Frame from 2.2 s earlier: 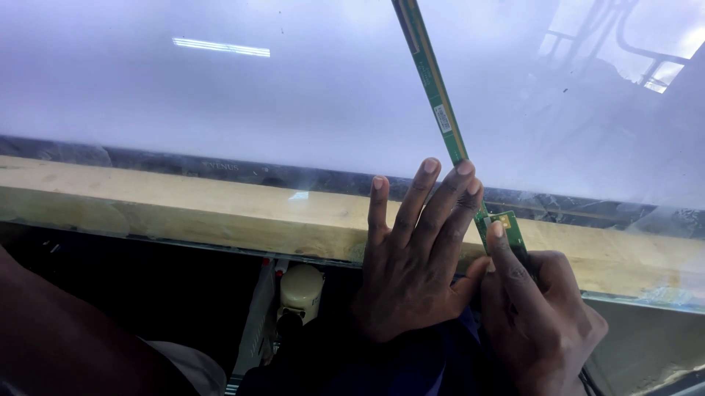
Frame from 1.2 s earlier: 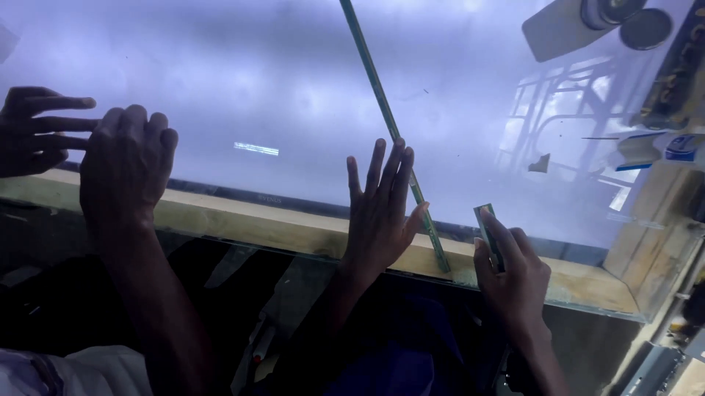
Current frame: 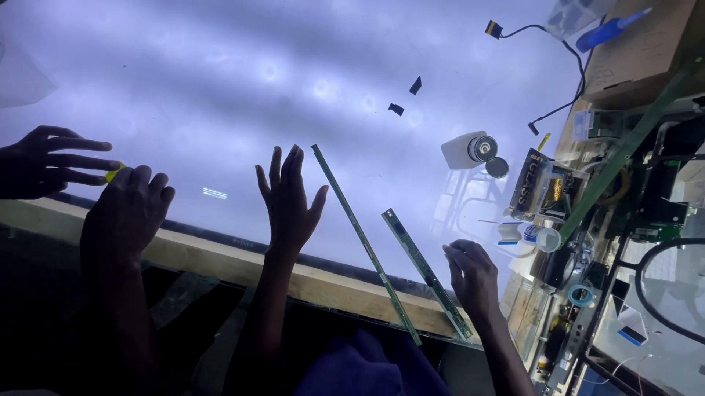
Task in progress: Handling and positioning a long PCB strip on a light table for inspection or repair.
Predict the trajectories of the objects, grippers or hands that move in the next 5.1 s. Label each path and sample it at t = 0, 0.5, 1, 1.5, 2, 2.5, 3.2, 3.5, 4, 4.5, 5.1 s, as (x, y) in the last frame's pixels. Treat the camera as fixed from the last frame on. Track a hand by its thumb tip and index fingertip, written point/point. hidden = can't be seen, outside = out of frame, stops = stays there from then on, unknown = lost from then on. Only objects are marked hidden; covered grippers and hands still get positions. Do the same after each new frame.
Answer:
long narrow green PCB strip: (366, 244) (366, 244) (366, 244) (366, 244) (366, 244) (373, 238) (381, 237) (379, 236) (380, 238) (380, 239) (375, 241)
small grey cleaning wipe: (446, 249) hidden hidden hidden hidden (411, 161) (331, 172) (329, 173) (325, 158) (328, 169) (341, 139)
right hand: (448, 254)/(443, 249) (493, 145)/(497, 145) (489, 146)/(491, 145) (485, 143)/(493, 145) (481, 143)/(486, 148) (408, 151)/(417, 166) (325, 162)/(329, 172) (324, 163)/(327, 174) (322, 146)/(323, 160) (323, 158)/(326, 170) (396, 233)/(412, 219)

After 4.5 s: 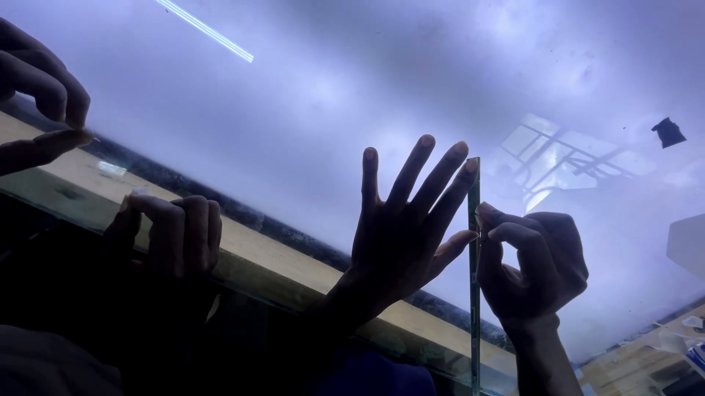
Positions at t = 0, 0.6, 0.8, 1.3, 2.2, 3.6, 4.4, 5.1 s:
long narrow green PCB strip: (475, 277) (468, 279) (464, 288) (473, 302) (472, 305) (460, 280) (460, 272) hidden
short wide green PCB strip: (530, 358) (530, 358) (529, 348) (544, 328) (492, 284) (484, 275) stops
small grey cleaning wipe: (479, 213) (528, 166) stops
left hand: (476, 230)/(473, 162) (474, 234)/(470, 172) (483, 252)/(462, 198) (474, 265)/(478, 207) (469, 261)/(466, 210) stops
right hand: (493, 210)/(493, 239) (537, 335)/(571, 322) (517, 332)/(549, 331) (538, 316)/(553, 296) (480, 276)/(471, 257) (471, 268)/(467, 253) (480, 278)/(466, 255) (479, 274)/(467, 250)

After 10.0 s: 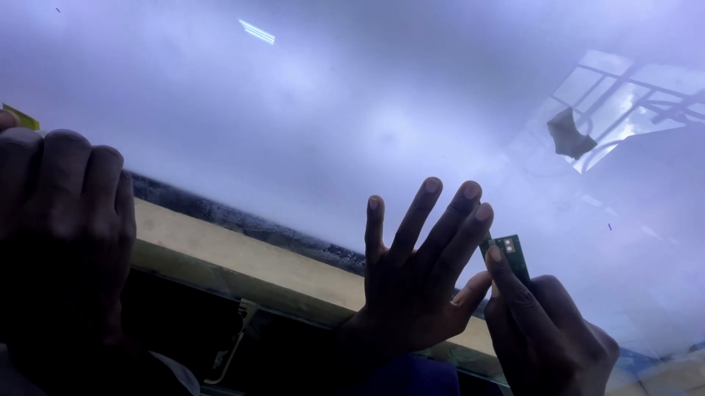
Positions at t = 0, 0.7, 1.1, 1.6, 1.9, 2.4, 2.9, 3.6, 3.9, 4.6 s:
short wide green PCB strip: (518, 275) (515, 260) (515, 270) (520, 280) (521, 284) (522, 280) (519, 277) (517, 272) (518, 272) (514, 259)
right hand: (515, 277)/(495, 252) (517, 264)/(489, 235) (505, 275)/(491, 248) (516, 282)/(499, 261) (518, 283)/(497, 266) (524, 279)/(495, 262) (526, 278)/(491, 260) (508, 275)/(491, 249) (511, 276)/(492, 251) (506, 268)/(487, 239)

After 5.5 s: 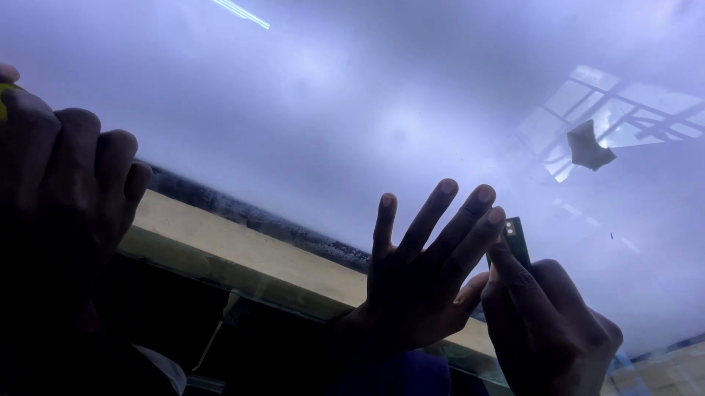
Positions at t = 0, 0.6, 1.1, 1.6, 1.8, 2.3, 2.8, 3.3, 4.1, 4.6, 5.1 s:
long narrow green PCB strip: hidden hidden (503, 267) (513, 317) (513, 318) (510, 314) (502, 304) (501, 292) (519, 307) (519, 307) (503, 286)
short wide green PCB strip: (521, 260) (521, 263) (538, 253) (551, 324) (550, 327) (542, 325) (531, 302) (530, 278) (517, 348) (545, 284) (531, 278)
left hand: (500, 266)/(499, 215) (503, 264)/(500, 216) (507, 268)/(500, 215) (502, 274)/(497, 214) (502, 276)/(497, 215) (503, 275)/(499, 215) (503, 271)/(496, 211) (504, 266)/(496, 213) (515, 334)/(522, 334) (513, 307)/(467, 281) (514, 267)/(496, 198)
right hand: (512, 264)/(494, 238) (511, 270)/(494, 241) (524, 252)/(517, 231) (551, 315)/(552, 262) (553, 307)/(544, 260) (543, 301)/(525, 258) (515, 279)/(529, 256) (514, 270)/(507, 255) (519, 364)/(505, 341) (524, 275)/(526, 264) (513, 272)/(512, 255)

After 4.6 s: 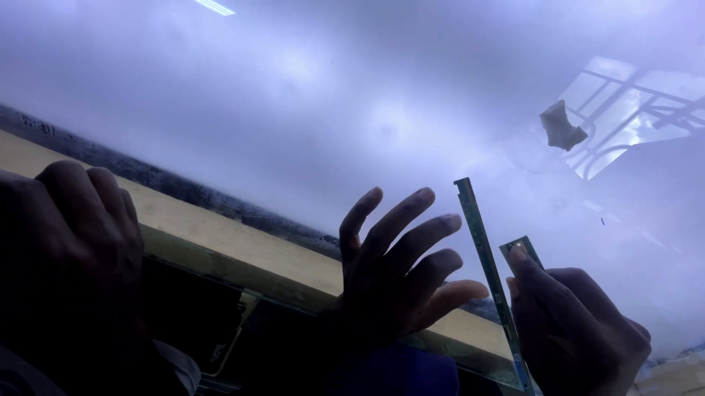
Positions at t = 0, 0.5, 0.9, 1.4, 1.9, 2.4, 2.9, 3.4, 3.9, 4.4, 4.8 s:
long narrow green PCB strip: (498, 293) (490, 275) (484, 261) (482, 256) (481, 256) (479, 254) (477, 257) (478, 254) (480, 253) (488, 241) (488, 247)
short wide green PCB strip: (534, 273) (519, 268) (516, 258) (513, 254) (514, 251) (513, 247) (509, 243) (511, 246) (514, 258) (517, 272) (523, 277)
left hand: (490, 292)/(449, 269) (501, 256)/(477, 187) (498, 253)/(480, 190) (494, 257)/(484, 192) (493, 256)/(487, 203) (497, 255)/(486, 202) (495, 255)/(483, 204) (495, 254)/(483, 204) (493, 257)/(482, 205) (496, 259)/(472, 201) (498, 256)/(473, 200)
right hand: (514, 265)/(514, 253) (504, 263)/(498, 244) (502, 254)/(495, 236) (503, 249)/(494, 227) (502, 243)/(492, 223) (501, 238)/(488, 219) (494, 232)/(485, 212) (499, 235)/(488, 215) (504, 252)/(491, 227) (510, 260)/(503, 230) (524, 265)/(506, 235)

